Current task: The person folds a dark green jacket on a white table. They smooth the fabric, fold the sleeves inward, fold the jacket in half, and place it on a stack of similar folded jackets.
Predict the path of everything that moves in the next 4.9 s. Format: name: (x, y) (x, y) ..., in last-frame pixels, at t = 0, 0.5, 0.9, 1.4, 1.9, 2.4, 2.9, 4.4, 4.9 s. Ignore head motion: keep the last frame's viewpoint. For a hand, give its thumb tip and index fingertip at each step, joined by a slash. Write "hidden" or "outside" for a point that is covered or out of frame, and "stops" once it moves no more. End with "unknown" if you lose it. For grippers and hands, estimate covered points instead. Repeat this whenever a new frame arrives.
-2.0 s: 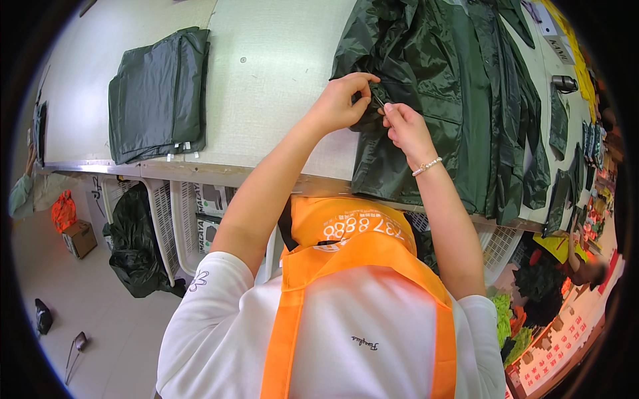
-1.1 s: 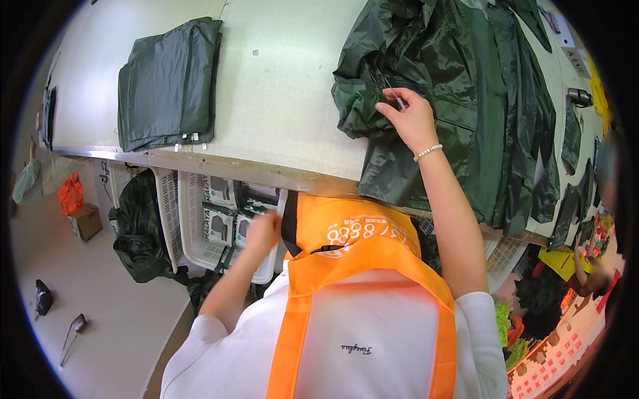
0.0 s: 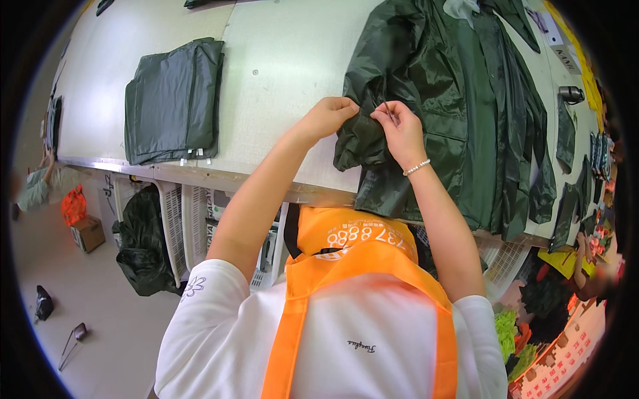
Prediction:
dark green rain jacket: (454, 115) (451, 116) (454, 118) (457, 112) (457, 114) (469, 118) (476, 125) (464, 141) (465, 152)
small pink thread snips: (391, 114) (401, 107) (396, 121) (393, 116) (424, 110) (434, 109) (445, 109) hidden hidden
left hand: (358, 112)/(360, 112) (364, 118)/(361, 113) (369, 119)/(366, 115) (373, 120)/(371, 117) (371, 114)/(371, 110) (408, 138)/(393, 108) (382, 144)/(370, 144) (409, 215)/(406, 209) (422, 199)/(418, 202)
right hand: (376, 115)/(378, 113) (391, 111)/(399, 108) (387, 123)/(396, 118) (391, 117)/(399, 113) (400, 115)/(410, 97) (421, 99)/(434, 104) (419, 115)/(428, 120) (558, 196)/(560, 195) (547, 194)/(550, 199)

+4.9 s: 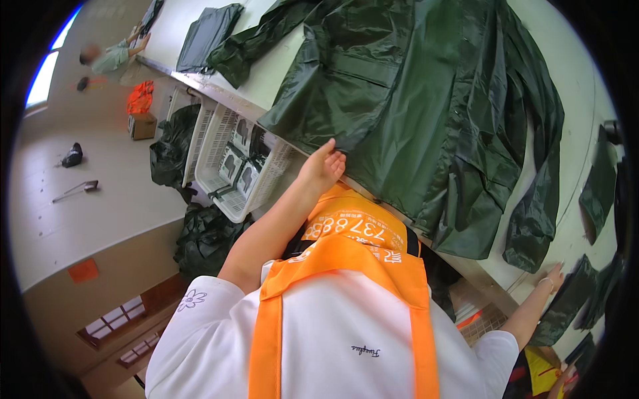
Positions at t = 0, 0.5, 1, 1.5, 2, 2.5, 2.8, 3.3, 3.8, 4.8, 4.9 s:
dark green rain jacket: (414, 115) (423, 103) (406, 89) (397, 95) (408, 105) (414, 102) (424, 92) (411, 104) (415, 91) (416, 95) (412, 96)
left hand: (333, 138)/(337, 146) (343, 125)/(343, 115) (287, 82)/(295, 70) (347, 150)/(352, 150) (396, 153)/(391, 159) (389, 152)/(387, 155) (386, 152)/(382, 157) (380, 148)/(381, 148) (356, 156)/(356, 153) (359, 164)/(357, 162) (359, 165)/(354, 163)
right hand: (560, 268)/(561, 278) (423, 206)/(439, 197) (473, 217)/(478, 214) (400, 181)/(398, 188) (389, 174)/(384, 188) (389, 173)/(398, 172) (382, 163)/(386, 169) (375, 186)/(371, 186) (366, 172)/(363, 176) stops

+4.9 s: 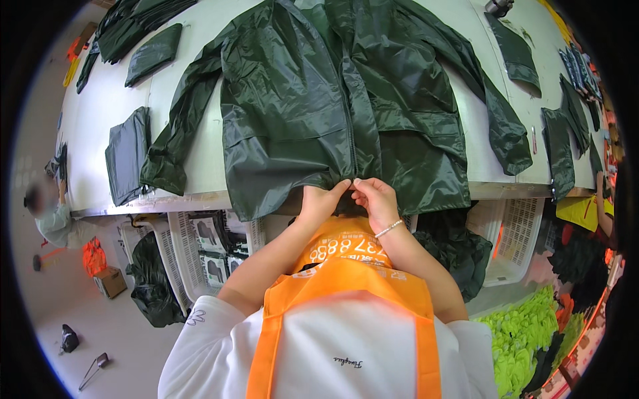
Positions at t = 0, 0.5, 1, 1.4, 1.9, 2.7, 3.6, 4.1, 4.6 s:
dark green rain jacket: (346, 100) (335, 107) (327, 127) (324, 112) (327, 105) (327, 105) (326, 103) (327, 115) (334, 115)
left hand: (348, 181)/(341, 183) (351, 211)/(338, 197) (350, 255)/(339, 256) (216, 141)/(196, 134) (232, 44)/(233, 51) (283, 5)/(278, 2) (309, 35)/(312, 43) (313, 91)/(302, 101) (325, 115)/(301, 116)
right hand: (356, 181)/(357, 187) (354, 141)/(351, 138) (316, 11)/(318, 6) (414, 68)/(426, 49) (395, 15)/(402, 21) (311, 25)/(328, 14) (313, 43)/(317, 44) (319, 106)/(328, 106) (356, 112)/(359, 113)

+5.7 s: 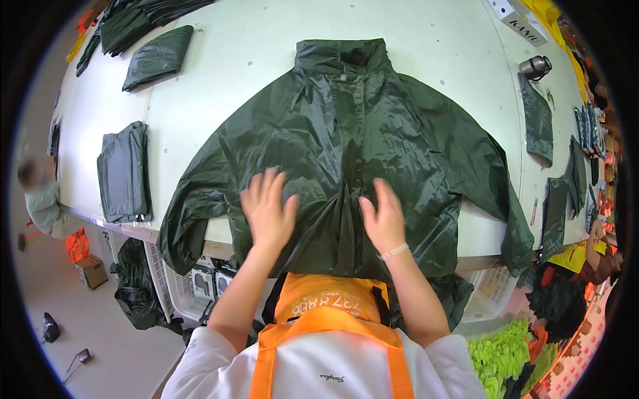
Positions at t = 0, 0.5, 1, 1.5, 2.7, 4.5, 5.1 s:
dark green rain jacket: (347, 165) (343, 151) (342, 156) (341, 163) (336, 207) (377, 179) (384, 154)
left hand: (290, 200)/(281, 177) (255, 116)/(238, 93) (228, 183)/(218, 190) (310, 169)/(295, 174) (300, 267)/(302, 281) (427, 191)/(421, 163) (431, 170)/(435, 130)
right hand: (367, 201)/(383, 185) (428, 149)/(449, 134) (469, 202)/(473, 205) (372, 176)/(378, 172) (341, 215)/(354, 214) (466, 119)/(470, 110) (467, 127)/(464, 129)

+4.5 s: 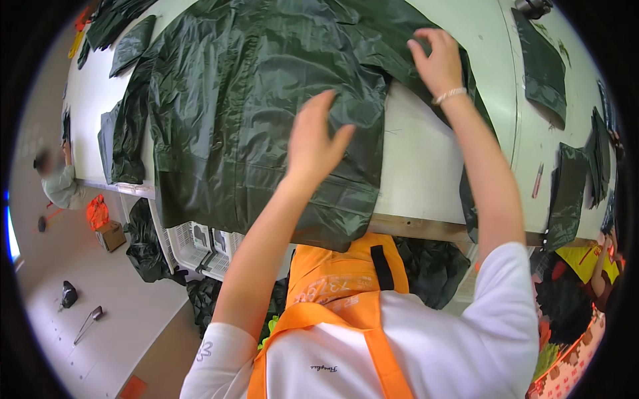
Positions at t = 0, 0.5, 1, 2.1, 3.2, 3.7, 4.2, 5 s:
dark green rain jacket: (270, 115) (288, 90) (300, 73) (303, 74) (312, 65) (309, 61) (308, 66) (266, 96)
small pink thread snips: (537, 181) (537, 181) (537, 181) (533, 191) (396, 93) (394, 94) (442, 99) (539, 176)
left hand: (346, 128)/(329, 93) (370, 107)/(370, 59) (390, 85)/(378, 81) (384, 86)/(376, 87) (385, 90)/(376, 92) (379, 92)/(371, 96) (347, 101)/(343, 102) (273, 157)/(263, 148)
right hand: (411, 43)/(418, 33) (420, 55)/(420, 59) (416, 46)/(411, 57) (529, 192)/(532, 194) (390, 98)/(401, 96) (388, 98)/(399, 95) (439, 109)/(449, 104) (464, 65)/(476, 54)

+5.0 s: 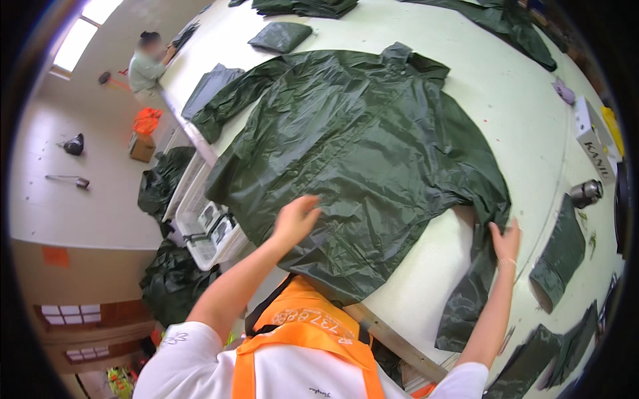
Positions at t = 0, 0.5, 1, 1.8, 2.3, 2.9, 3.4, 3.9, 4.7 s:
dark green rain jacket: (344, 165) (316, 185) (216, 319) (335, 186) (339, 173) (343, 177) (324, 164) (324, 168) (343, 175)
left hand: (320, 212)/(317, 200) (330, 242)/(348, 233) (97, 297)/(110, 304) (199, 202)/(190, 181) (264, 116)/(260, 97) (282, 118)/(270, 100) (236, 166)/(228, 163) (225, 147)/(222, 147) (223, 181)/(232, 187)
right hand: (495, 229)/(510, 223) (417, 236)/(414, 238) (411, 323)/(424, 314) (355, 54)/(356, 34) (430, 172)/(450, 155) (409, 177)/(424, 158) (393, 267)/(420, 261) (407, 284)/(431, 284) (368, 327)/(394, 310)

